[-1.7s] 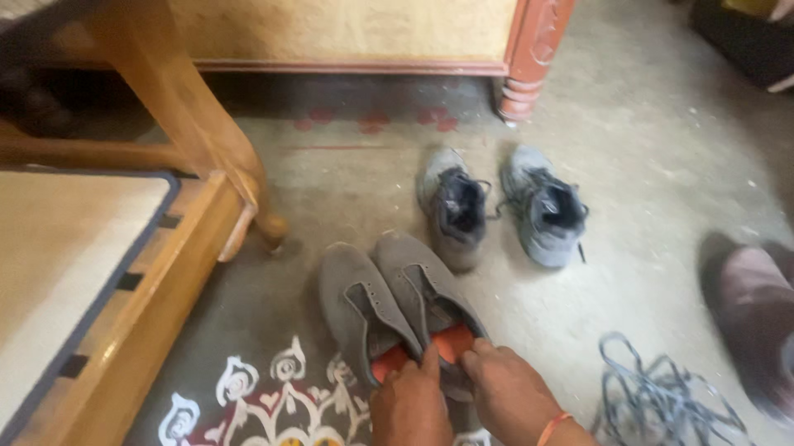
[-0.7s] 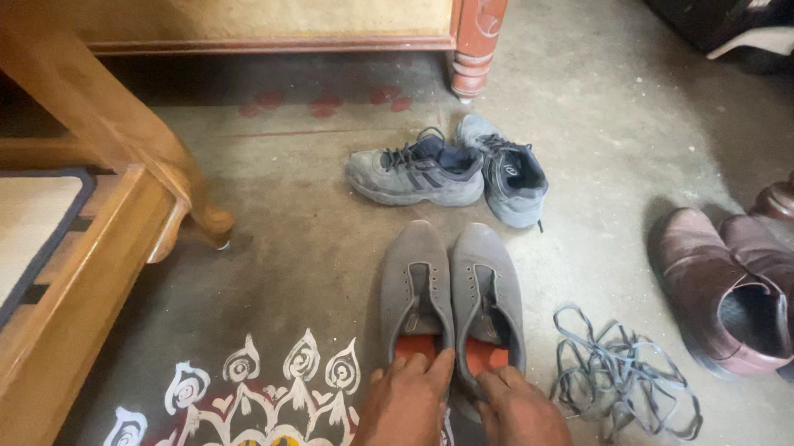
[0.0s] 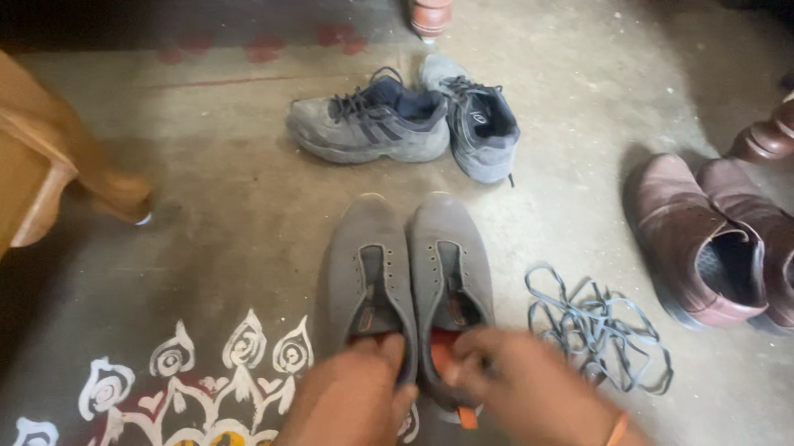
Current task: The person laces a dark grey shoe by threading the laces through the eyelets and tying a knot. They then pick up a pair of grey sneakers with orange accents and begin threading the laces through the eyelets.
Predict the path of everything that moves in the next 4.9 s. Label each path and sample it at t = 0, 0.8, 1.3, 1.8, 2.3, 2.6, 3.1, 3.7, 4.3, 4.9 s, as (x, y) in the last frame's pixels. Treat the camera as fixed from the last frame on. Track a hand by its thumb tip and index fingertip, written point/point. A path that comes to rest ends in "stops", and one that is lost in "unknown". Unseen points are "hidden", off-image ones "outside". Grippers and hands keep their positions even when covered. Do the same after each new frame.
grey slip-on style sneaker with orange insole (left shoe): (371, 291) (331, 292) (341, 313) (341, 313) (341, 313) (341, 313) (341, 313) (341, 313) (341, 313) (343, 302)
grey slip-on style sneaker with orange insole (right shoe): (450, 297) (430, 308) stops
dark grey shoelace: (586, 327) (541, 314) (470, 335) (465, 333) (365, 329) (390, 325) (395, 312) (353, 305) (262, 345) (205, 366)
left hand: (406, 392)/(393, 352) (429, 359)/(426, 315) (366, 305)/(378, 317) (408, 343)/(419, 340) (309, 296)/(309, 275) (359, 307)/(360, 320) (344, 305)/(349, 324) (303, 279)/(306, 266) (284, 271)/(281, 269) (358, 309)/(356, 311)
right hand: (470, 366)/(473, 356) (513, 318)/(515, 317) (427, 350)/(421, 336) (444, 360)/(436, 365) (472, 323)/(467, 315) (465, 321)/(464, 314) (480, 309)/(476, 301) (496, 303)/(491, 301) (459, 323)/(453, 309) (372, 425)/(374, 376)

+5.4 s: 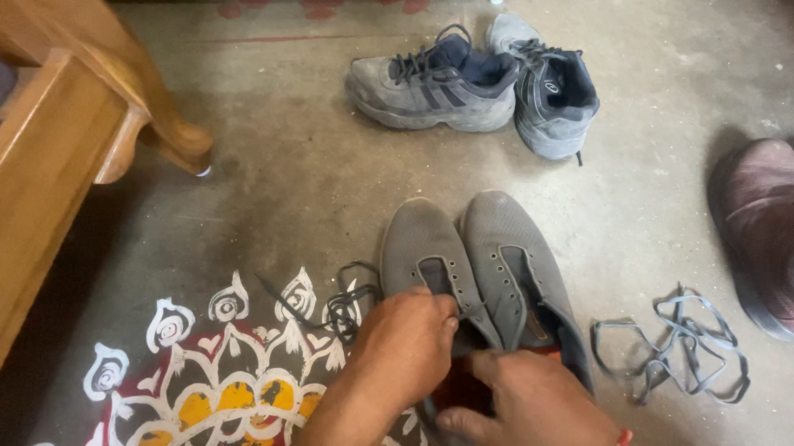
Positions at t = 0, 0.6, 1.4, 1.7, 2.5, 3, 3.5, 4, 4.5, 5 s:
grey slip-on style sneaker with orange insole (left shoe): (432, 291) (440, 302) (446, 310) (456, 308) (458, 308) (461, 310) (470, 317) stops
left hand: (452, 317)/(447, 324) (439, 297)/(436, 302) (450, 305)/(451, 303) (447, 289)/(451, 291) (449, 289)/(445, 290) (453, 284)/(450, 284) (458, 280)/(462, 284) (458, 287)/(463, 286) stops
right hand: (456, 425)/(470, 388) (486, 343)/(485, 298) (494, 342)/(472, 304) (500, 348)/(471, 294) (491, 329)/(474, 298) (490, 329)/(474, 295) (494, 333)/(475, 302) (497, 338)/(475, 306) stops

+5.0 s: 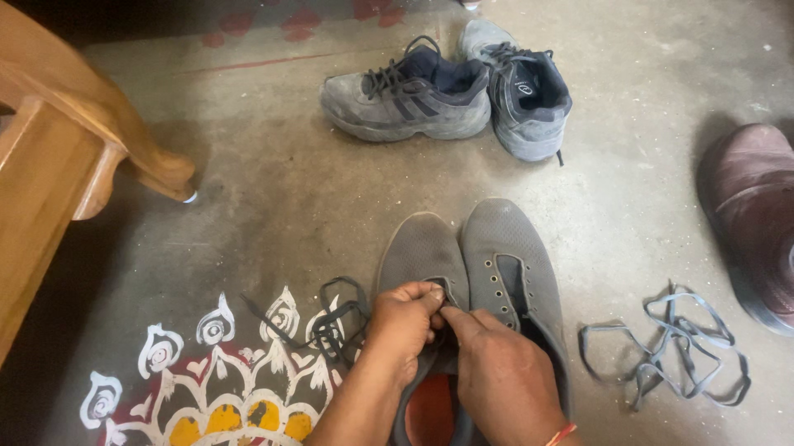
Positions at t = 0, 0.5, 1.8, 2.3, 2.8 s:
left hand: (440, 292)/(445, 292) (437, 287)/(442, 291) (424, 283)/(430, 285) (436, 288)/(441, 293) (438, 288)/(443, 287)
right hand: (469, 340)/(445, 306) (467, 337)/(443, 305) (475, 332)/(466, 292) stops

